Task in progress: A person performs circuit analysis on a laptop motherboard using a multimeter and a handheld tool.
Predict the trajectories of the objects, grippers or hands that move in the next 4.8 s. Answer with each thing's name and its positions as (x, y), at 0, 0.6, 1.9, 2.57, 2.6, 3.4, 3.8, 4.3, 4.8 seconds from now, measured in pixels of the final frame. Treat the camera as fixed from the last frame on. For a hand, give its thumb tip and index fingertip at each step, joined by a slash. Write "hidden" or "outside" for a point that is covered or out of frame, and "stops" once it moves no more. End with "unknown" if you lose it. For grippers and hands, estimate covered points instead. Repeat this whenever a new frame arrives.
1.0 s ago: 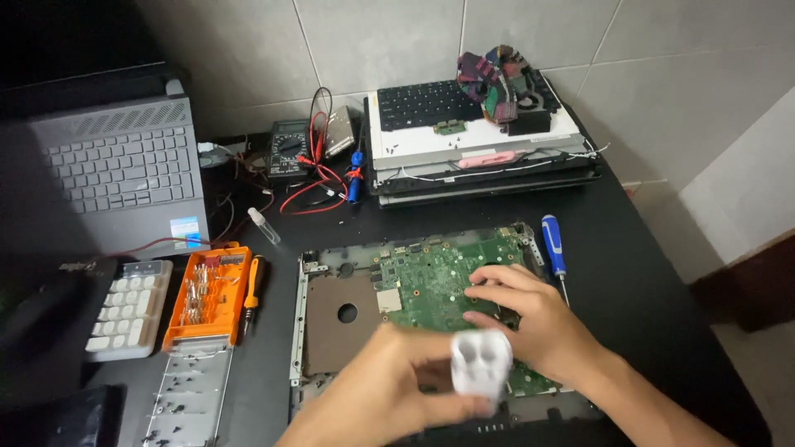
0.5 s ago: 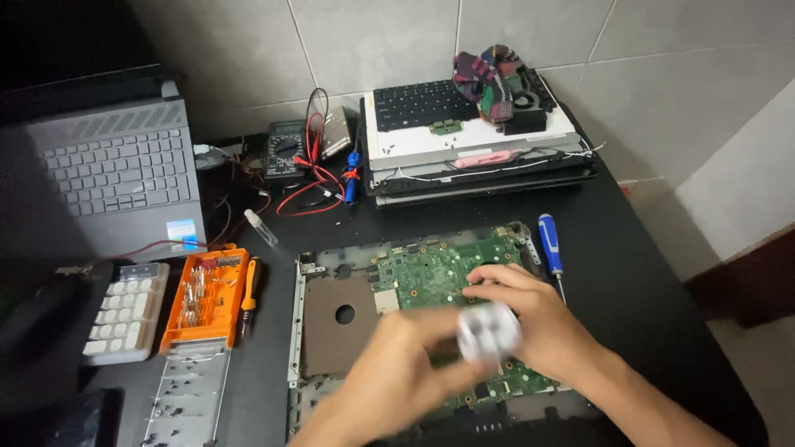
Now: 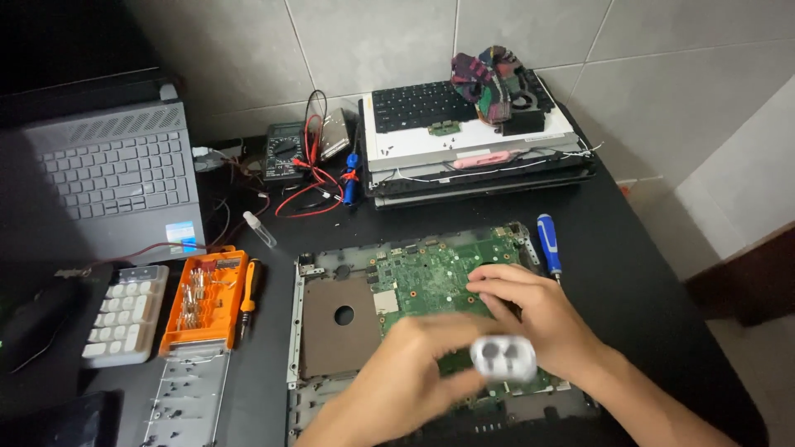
white plastic cleaning brush: (503, 360) (435, 269) (440, 217) (501, 218) (500, 212) (500, 207) (479, 197) (534, 276) (537, 288)
left hand: (507, 375)/(511, 344) (450, 292)/(452, 279) (450, 237)/(437, 232) (505, 235)/(503, 222) (506, 233)/(502, 222) (509, 227)/(501, 218) (490, 216)/(484, 206) (533, 307)/(540, 283) (542, 321)/(540, 305)
right hand: (484, 297)/(466, 288) (490, 294)/(479, 280) (454, 374)/(453, 352) (454, 373)/(453, 351) (455, 373)/(452, 351) (455, 371)/(452, 348) (465, 326)/(484, 339) (535, 280)/(519, 264) (528, 282)/(515, 258)

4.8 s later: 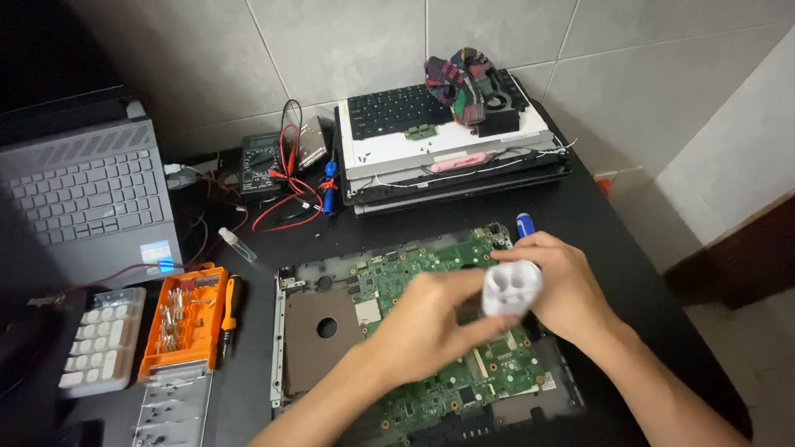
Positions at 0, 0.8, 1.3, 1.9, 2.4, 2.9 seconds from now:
white plastic cleaning brush: (511, 291) (495, 360) (460, 343) (447, 362) (433, 368) (430, 386)
left hand: (517, 324)/(515, 308) (496, 398)/(508, 362) (459, 382)/(464, 347) (453, 402)/(462, 361) (443, 406)/(462, 350) (438, 424)/(456, 381)
right hand: (508, 282)/(495, 258) (490, 283)/(496, 260) (468, 332)/(448, 305) (453, 322)/(446, 304) stops

